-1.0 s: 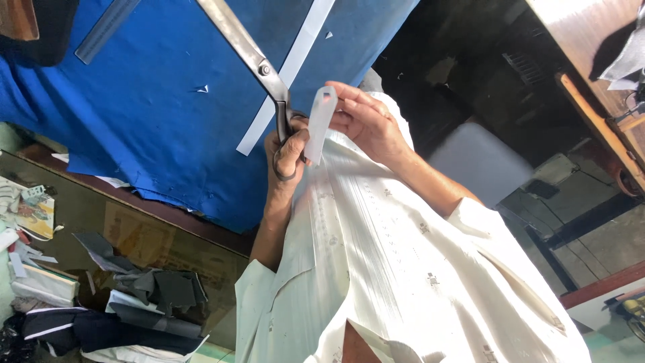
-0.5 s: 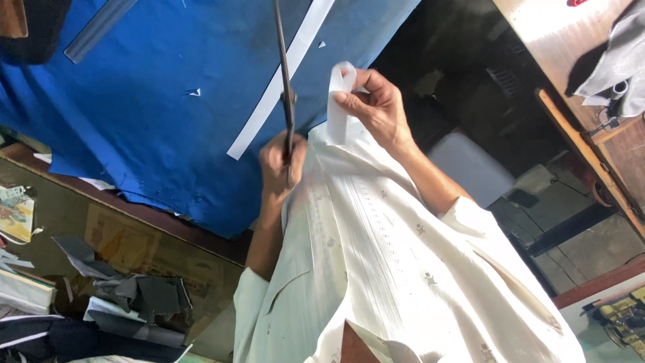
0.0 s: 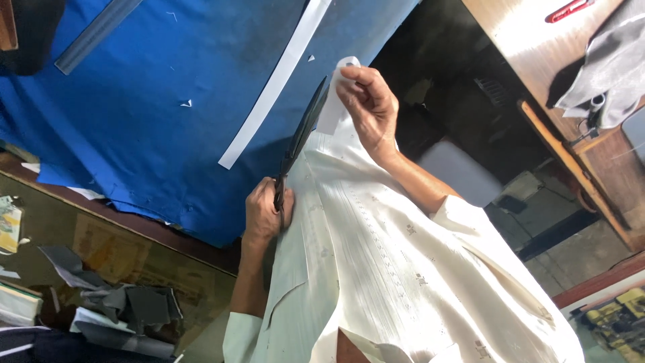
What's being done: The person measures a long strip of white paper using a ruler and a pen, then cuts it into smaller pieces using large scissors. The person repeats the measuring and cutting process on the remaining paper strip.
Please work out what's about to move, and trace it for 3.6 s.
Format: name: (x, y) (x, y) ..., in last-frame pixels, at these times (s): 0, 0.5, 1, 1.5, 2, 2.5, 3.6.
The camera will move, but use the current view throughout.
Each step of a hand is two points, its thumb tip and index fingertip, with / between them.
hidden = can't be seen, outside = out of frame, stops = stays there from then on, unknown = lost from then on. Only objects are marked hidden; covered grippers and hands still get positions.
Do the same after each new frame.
large metal scissors: (295, 149) (313, 138) (322, 125) (321, 133) (316, 133) stops
short folded white paper strip: (335, 99) (366, 95) (406, 87) (391, 87) (380, 86) (376, 83) (372, 81)
left hand: (293, 190)/(284, 190) (304, 178)/(294, 181) (306, 165)/(299, 163) (305, 169)/(297, 170) (300, 168)/(293, 174) (305, 166)/(296, 174) (306, 164)/(297, 173)
right hand: (343, 90)/(346, 73) (380, 83)/(387, 58) (414, 82)/(440, 58) (399, 84)/(418, 56) (388, 80)/(407, 52) (383, 78)/(402, 50) (378, 77)/(398, 48)

